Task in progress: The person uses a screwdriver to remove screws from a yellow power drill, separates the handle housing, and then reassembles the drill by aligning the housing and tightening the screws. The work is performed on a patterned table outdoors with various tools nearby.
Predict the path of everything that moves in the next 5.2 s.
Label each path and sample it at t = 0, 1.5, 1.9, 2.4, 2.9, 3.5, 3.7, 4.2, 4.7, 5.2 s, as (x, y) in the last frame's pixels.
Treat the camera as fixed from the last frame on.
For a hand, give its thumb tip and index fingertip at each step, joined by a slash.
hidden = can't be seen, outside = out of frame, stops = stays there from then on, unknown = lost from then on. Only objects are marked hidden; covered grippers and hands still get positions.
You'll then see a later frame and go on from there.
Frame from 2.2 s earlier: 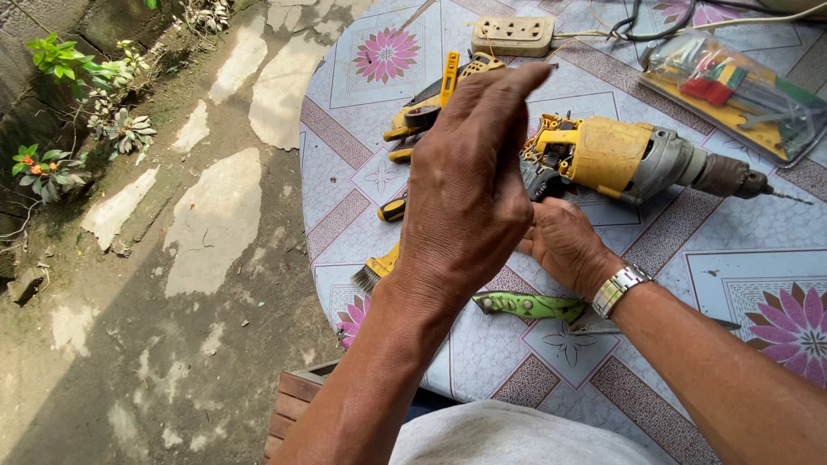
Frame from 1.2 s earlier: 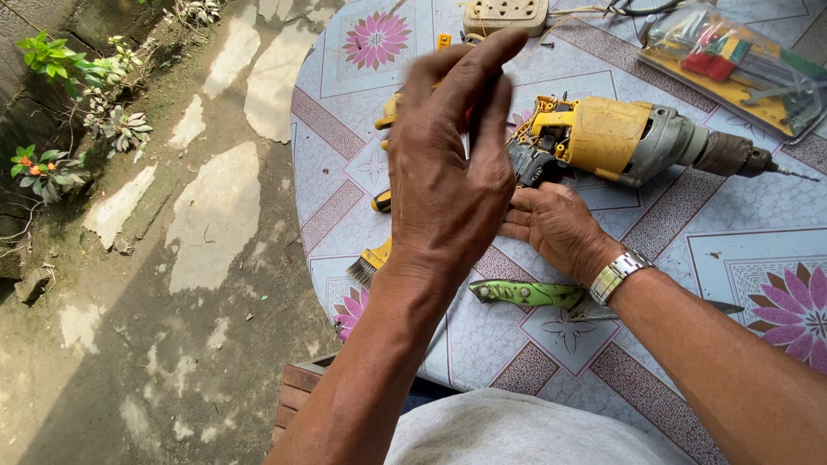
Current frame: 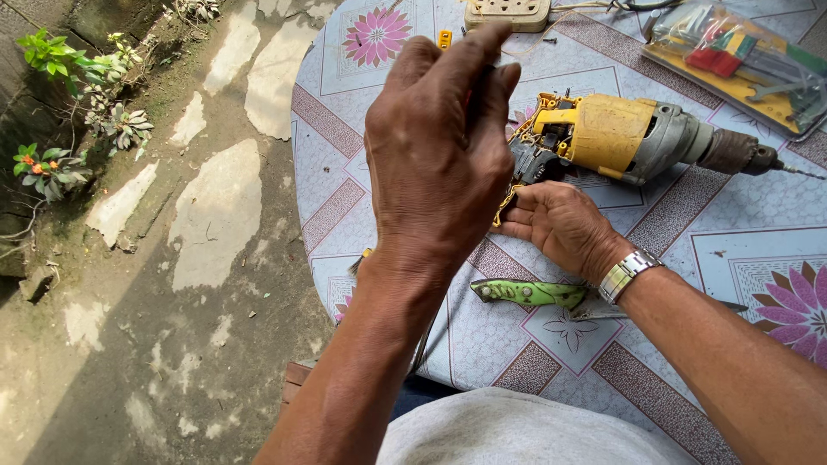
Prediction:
red-handled screwdriver: hidden hidden hidden (488, 93) hidden hidden hidden hidden (494, 201) (484, 172)
left hand: (506, 81)/(501, 45) (510, 70)/(504, 48) (525, 89)/(525, 54) (530, 49)/(515, 90) (508, 28)/(502, 68) (474, 45)/(483, 88) (569, 51)/(578, 82) (521, 26)/(530, 57) (526, 121)/(487, 185) (499, 151)/(485, 161)
right hand: (517, 185)/(492, 191) (519, 166)/(490, 181) (518, 165)/(492, 181) (511, 174)/(496, 182) (504, 181)/(494, 186) (498, 187)/(503, 192) (497, 190)/(496, 189) (504, 182)/(499, 196) (504, 184)/(496, 188) (503, 189)/(496, 190)

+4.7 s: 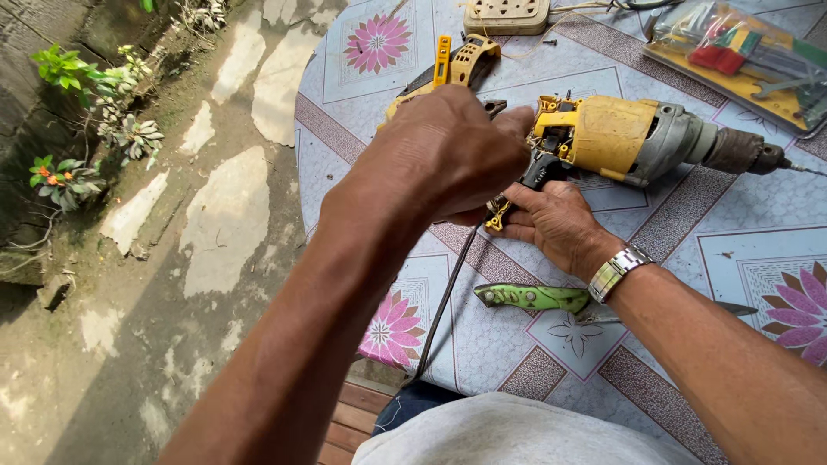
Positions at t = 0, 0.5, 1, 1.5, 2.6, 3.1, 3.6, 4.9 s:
red-handled screwdriver: (490, 207) (479, 177) (490, 190) hidden hidden hidden (491, 192) hidden
left hand: (518, 124)/(483, 190) (495, 155)/(480, 166) (494, 177)/(487, 180) (435, 177)/(449, 183) (457, 177)/(467, 181) (473, 184)/(476, 196) (501, 166)/(479, 192) (468, 217)/(469, 209)

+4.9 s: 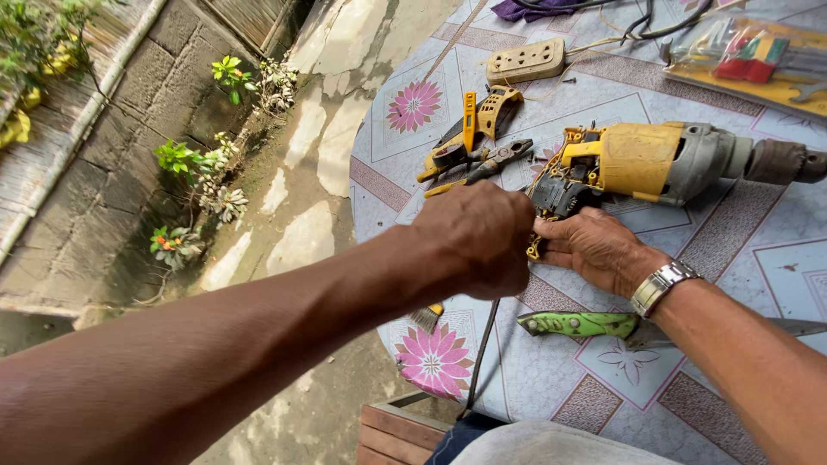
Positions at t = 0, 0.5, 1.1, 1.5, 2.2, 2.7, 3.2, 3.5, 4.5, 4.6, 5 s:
red-handled screwdriver: hidden (499, 238) (501, 237) (509, 241) hidden hidden (524, 234) (502, 229) (508, 234) (507, 234) (502, 233)
left hand: (492, 258)/(495, 249) (471, 245)/(456, 241) (474, 245)/(449, 243) (474, 245)/(458, 248) (488, 245)/(510, 230) (483, 233)/(486, 231) (478, 242)/(475, 235) (510, 210)/(500, 220) (474, 227)/(465, 229) (477, 230)/(468, 231) (502, 226)/(494, 225)
right hand: (537, 222)/(528, 221) (534, 223)/(532, 220) (528, 239)/(533, 223) (528, 239)/(531, 226) (531, 241)/(530, 222) (535, 244)/(535, 220) (531, 243)/(531, 223) stops

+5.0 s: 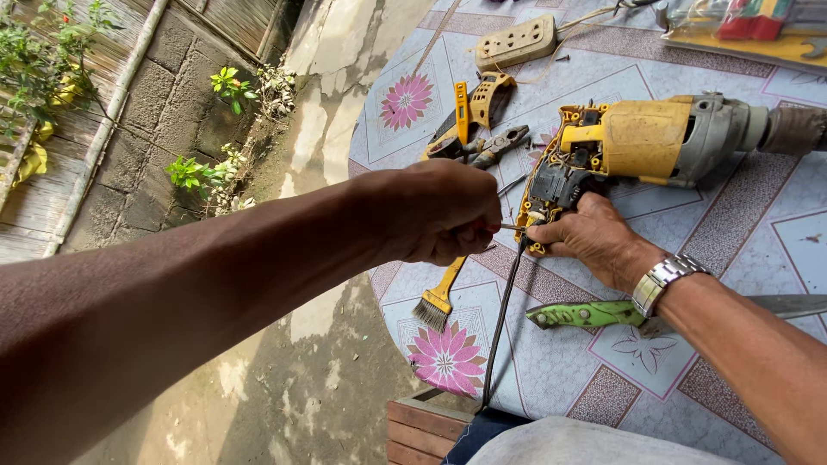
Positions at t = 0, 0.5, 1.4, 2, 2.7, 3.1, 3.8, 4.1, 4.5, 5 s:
red-handled screwdriver: (498, 226) (494, 230) (498, 229) (483, 236) (495, 244) (494, 243) (516, 234) (509, 232) (512, 227) (506, 224)
left hand: (498, 219)/(488, 219) (494, 220)/(484, 229) (470, 239)/(455, 239) (465, 245)/(446, 257) (487, 250)/(476, 263) (487, 249)/(472, 264) (479, 240)/(486, 241) (519, 218)/(508, 214) (470, 214)/(485, 224) (502, 219)/(491, 224)

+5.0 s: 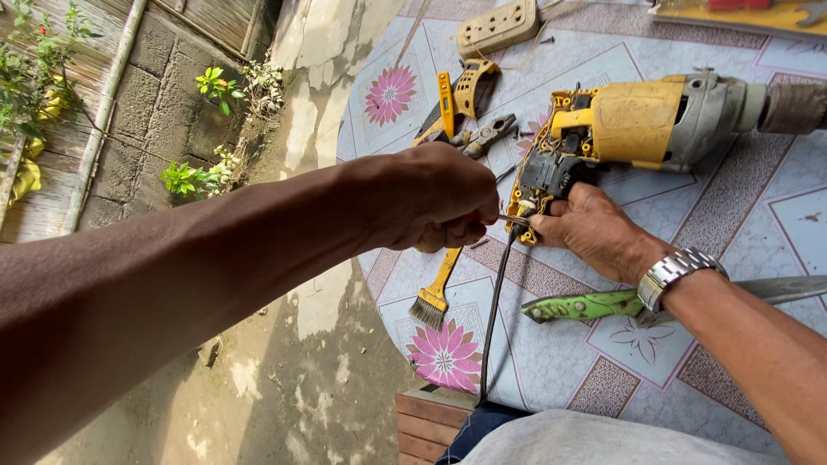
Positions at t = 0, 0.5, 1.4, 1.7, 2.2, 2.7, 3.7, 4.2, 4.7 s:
red-handled screwdriver: (498, 217) (500, 219) (479, 227) (491, 219) (495, 218) (499, 229) (512, 218) (526, 218) (499, 196)
left hand: (494, 212)/(482, 218) (478, 221)/(465, 220) (463, 232)/(453, 242) (488, 207)/(479, 215) (464, 222)/(455, 231) (468, 239)/(464, 250) (504, 205)/(496, 202) (507, 226)/(479, 211) (492, 227)/(480, 214)

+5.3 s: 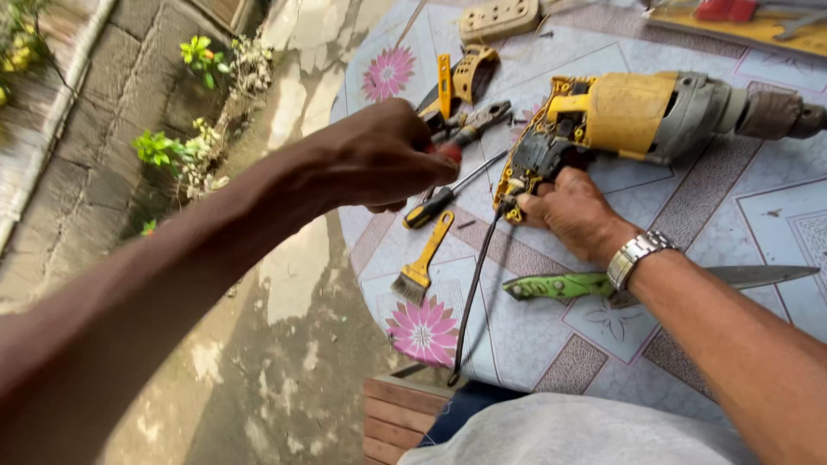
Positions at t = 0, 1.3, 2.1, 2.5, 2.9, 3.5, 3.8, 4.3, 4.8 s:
red-handled screwdriver: (455, 146) (466, 190) (469, 180) (469, 192) (463, 200) (480, 202) (477, 202) stops
yellow power drill: (634, 114) (618, 115) stops
black power cord: (472, 293) hidden (483, 339) (481, 221) (483, 219) (475, 227) (478, 227) stops
left hand: (446, 175)/(418, 194) (495, 216)/(487, 224) (496, 209)/(491, 225) (492, 222)/(487, 229) (490, 228)/(488, 238) (487, 234)/(479, 240) (490, 230)/(478, 237) (496, 228)/(485, 239) (494, 225)/(487, 232)
right hand: (520, 199)/(518, 183) (516, 189)/(513, 179) (516, 198)/(510, 186) (518, 195)/(510, 180) (519, 193)/(512, 181) (519, 194)/(511, 183) (517, 195)/(511, 186) (515, 183)/(507, 185) (517, 182)/(508, 186)

